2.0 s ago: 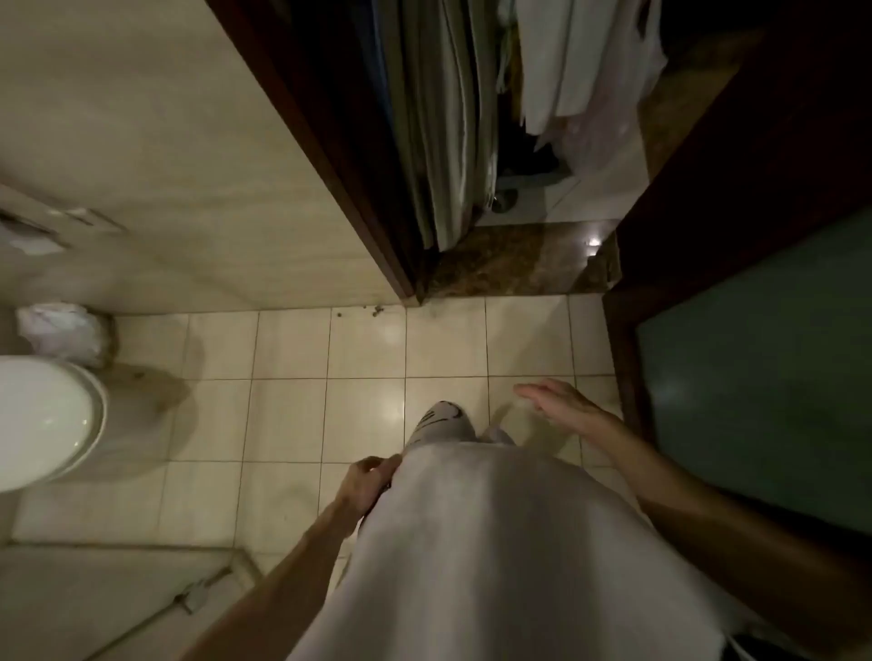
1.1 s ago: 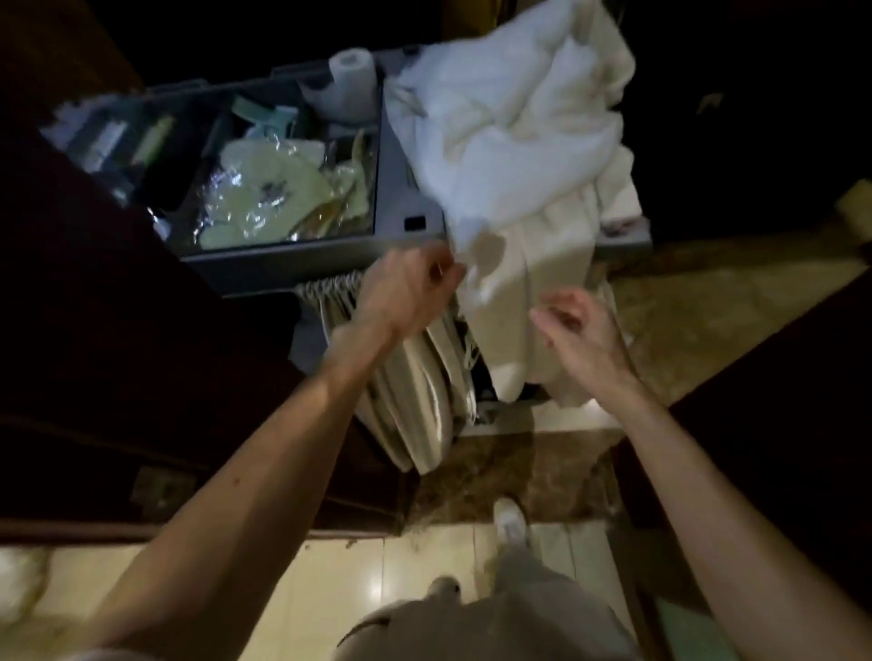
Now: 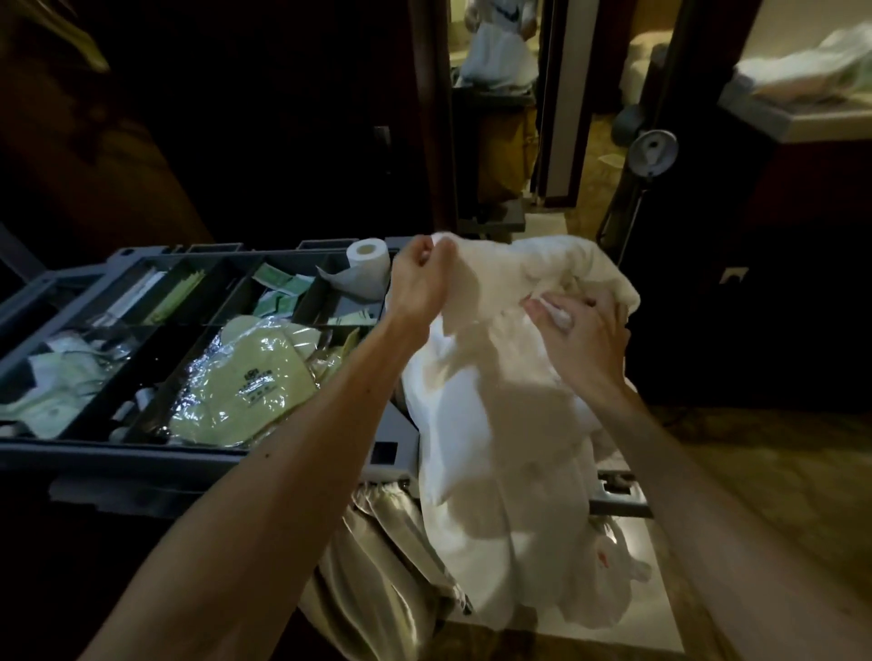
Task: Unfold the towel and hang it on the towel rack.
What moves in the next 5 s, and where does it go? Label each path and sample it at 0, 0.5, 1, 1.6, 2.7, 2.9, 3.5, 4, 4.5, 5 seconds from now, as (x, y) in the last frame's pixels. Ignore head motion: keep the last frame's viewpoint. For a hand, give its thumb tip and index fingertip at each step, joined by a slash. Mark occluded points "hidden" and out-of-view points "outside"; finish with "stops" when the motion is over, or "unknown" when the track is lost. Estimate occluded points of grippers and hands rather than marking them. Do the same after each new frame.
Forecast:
white towel with blue logo: (504, 327) (485, 225) (409, 245) hidden hidden hidden hidden hidden hidden hidden
left hand: (446, 242)/(448, 260) outside/(361, 33) unknown
right hand: (529, 303)/(544, 298) (578, 158)/(498, 223) outside unknown

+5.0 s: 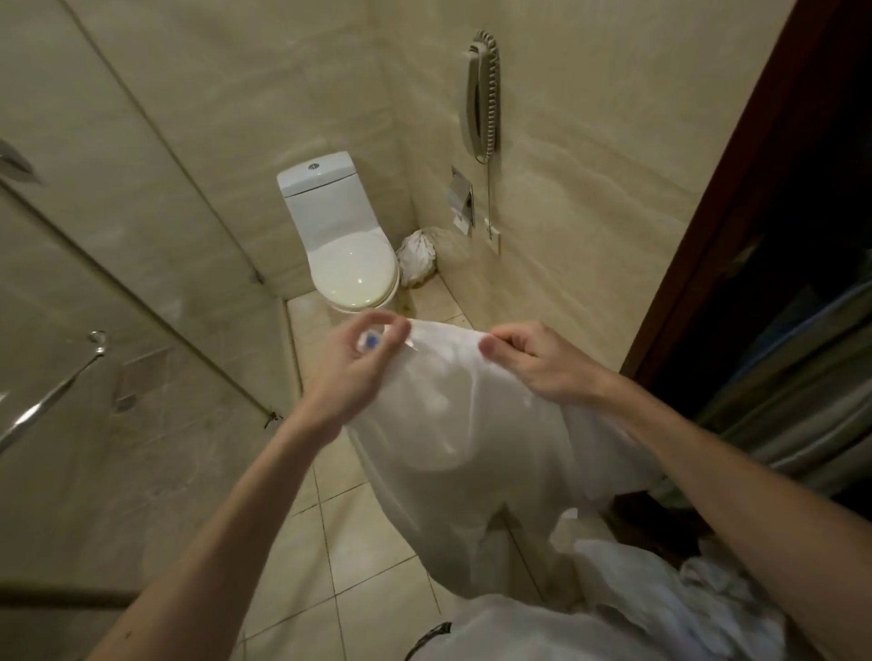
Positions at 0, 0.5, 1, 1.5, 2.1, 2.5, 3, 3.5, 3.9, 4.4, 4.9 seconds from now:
white towel with blue logo: (463, 443) (486, 438) (461, 445) (467, 479) (470, 472) (469, 473) (468, 474) (434, 436) (417, 422) (404, 414) (393, 401)
left hand: (411, 317)/(416, 324) (450, 323)/(465, 368) (361, 331)/(387, 350) (325, 387)/(305, 415) (428, 381)/(452, 411) (442, 395)/(462, 412) (464, 425)/(459, 405) (373, 316)/(384, 330) (382, 276)/(377, 288) (322, 254)/(324, 264) (289, 211)/(288, 220)
right hand: (474, 339)/(508, 368) (513, 364)/(512, 364) (550, 401)/(572, 425) (536, 377)/(536, 413) (486, 380)/(475, 404) (480, 382)/(457, 400) (480, 381)/(457, 393) (474, 416)/(491, 364) (425, 424)/(423, 401) (492, 441)/(476, 407) (486, 391)/(485, 390)

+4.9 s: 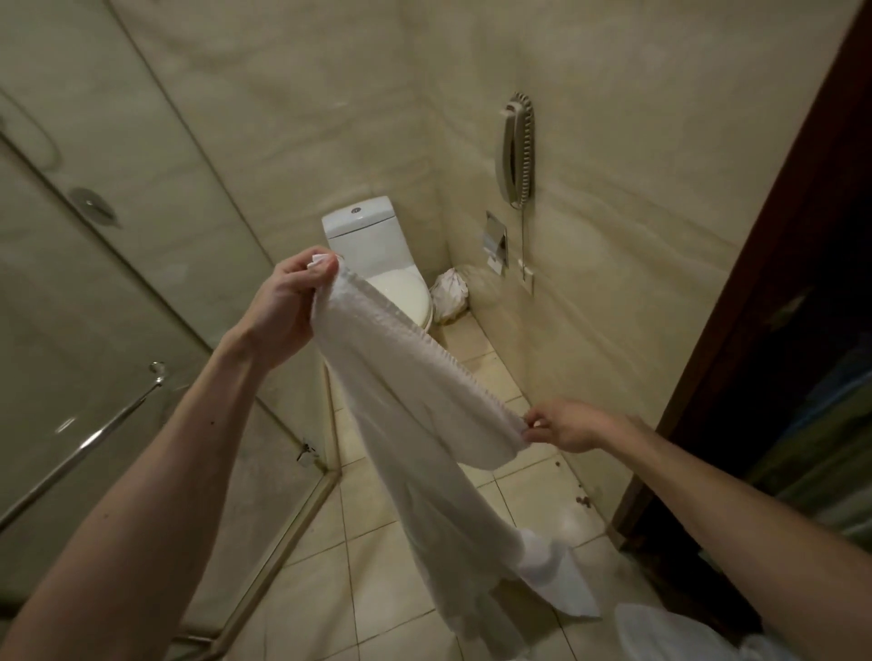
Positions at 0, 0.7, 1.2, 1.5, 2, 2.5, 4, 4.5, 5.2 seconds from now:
white towel with blue logo: (429, 443) (406, 258) (438, 299) (471, 361) (491, 475) (463, 454) (533, 469) (549, 478) (513, 493)
left hand: (342, 263)/(342, 272) (145, 24)/(144, 31) (139, 109)/(149, 118) (203, 172)/(207, 201) (540, 328)/(503, 350) (447, 236)/(444, 276) (495, 500)/(499, 488) (474, 398)/(496, 400) (443, 457)/(439, 430)
right hand: (521, 435)/(520, 434) outside outside (598, 71)/(599, 34) (495, 237)/(512, 208) (481, 518)/(471, 455) (580, 348)/(540, 365) (606, 406)/(586, 416) (603, 420)/(576, 448)

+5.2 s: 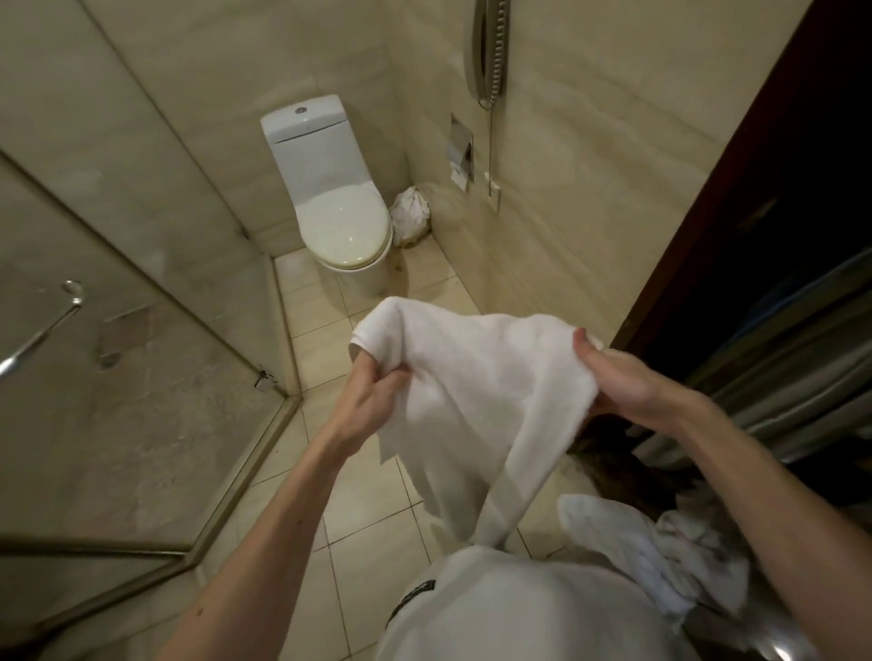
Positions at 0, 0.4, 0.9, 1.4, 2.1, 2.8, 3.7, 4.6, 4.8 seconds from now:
white towel with blue logo: (480, 402) (492, 413) (442, 377) (441, 394) (470, 398) (437, 398) (424, 398) (392, 351) (365, 322)
left hand: (408, 370)/(403, 343) (406, 342)/(414, 344) (378, 340)/(361, 310) (382, 372)/(359, 340) (395, 364)/(370, 312) (342, 315)/(336, 313) (306, 348)/(307, 321) (275, 301)/(251, 327) (262, 256)/(227, 286)
right hand: (573, 327)/(544, 356) (594, 360)/(554, 380) (524, 383)/(507, 372) (528, 331)/(496, 336) (565, 329)/(544, 333) (562, 312)/(556, 304) (519, 359)/(526, 314) (474, 261)/(506, 257) (439, 235)/(468, 236)

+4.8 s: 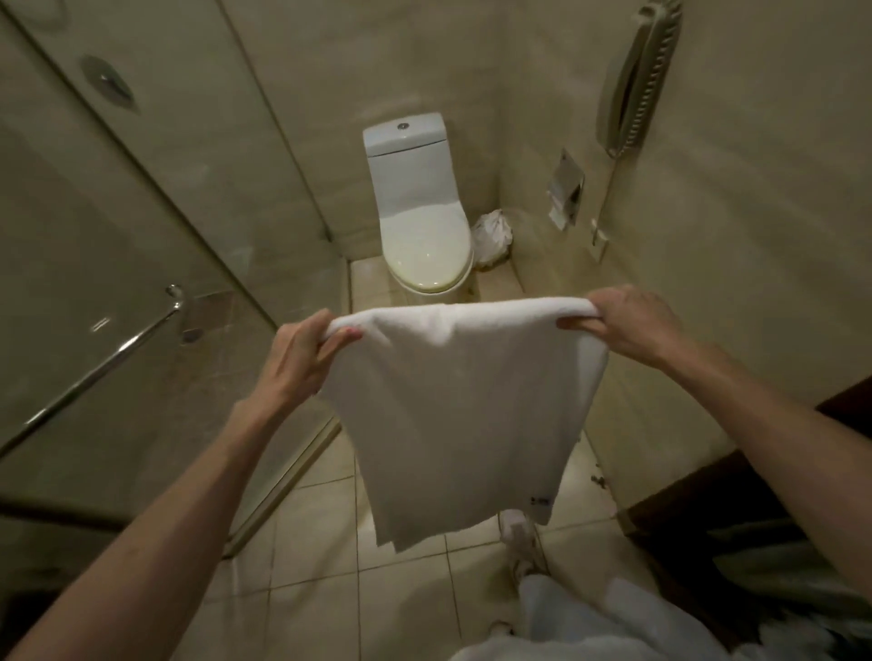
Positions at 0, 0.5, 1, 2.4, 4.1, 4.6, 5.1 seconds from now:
white towel with blue logo: (461, 409) (433, 227) (387, 117) outside hidden outside outside
left hand: (365, 324)/(323, 346) (359, 160)/(329, 180) (331, 42)/(305, 43) outside unknown
right hand: (559, 321)/(590, 324) (467, 158)/(473, 157) (415, 15)/(430, 13) outside unknown

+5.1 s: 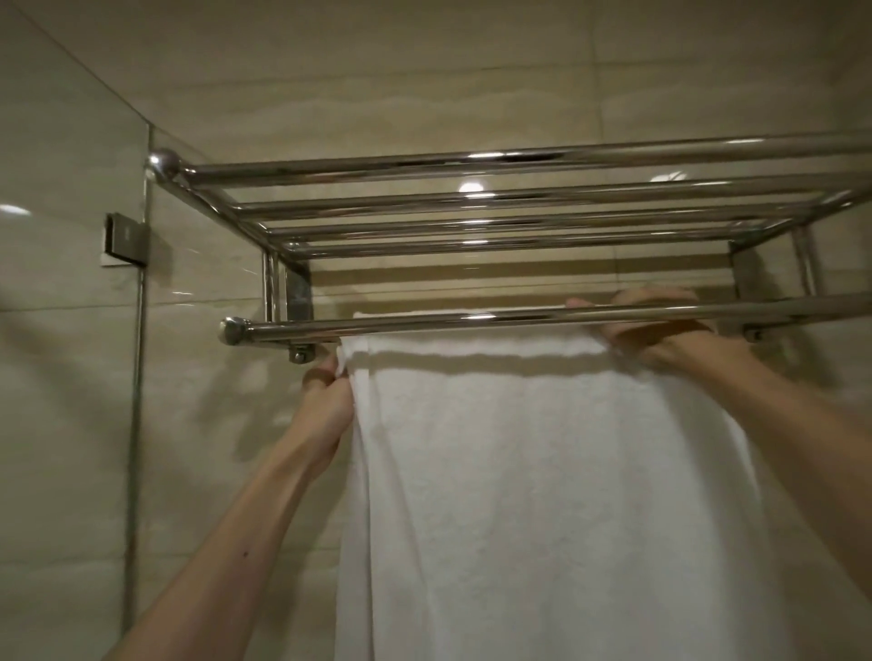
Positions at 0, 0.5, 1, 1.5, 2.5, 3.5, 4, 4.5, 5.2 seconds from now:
white towel with blue logo: (545, 491) (524, 533) (543, 554) (521, 533) (508, 509) (535, 502) (530, 496) (533, 493) (540, 524)
left hand: (373, 372)/(379, 350) (364, 366)/(373, 377) (343, 401)/(360, 419) (313, 562)/(336, 566) (357, 283)/(349, 294) (361, 317)/(335, 319) (349, 299)/(343, 310) (307, 305)/(311, 302) (365, 288)/(337, 324)
right hand: (591, 319)/(626, 346) (691, 379)/(678, 355) (680, 403)/(673, 387) (749, 551)/(724, 545) (652, 279)/(679, 286) (691, 291)/(721, 296) unknown

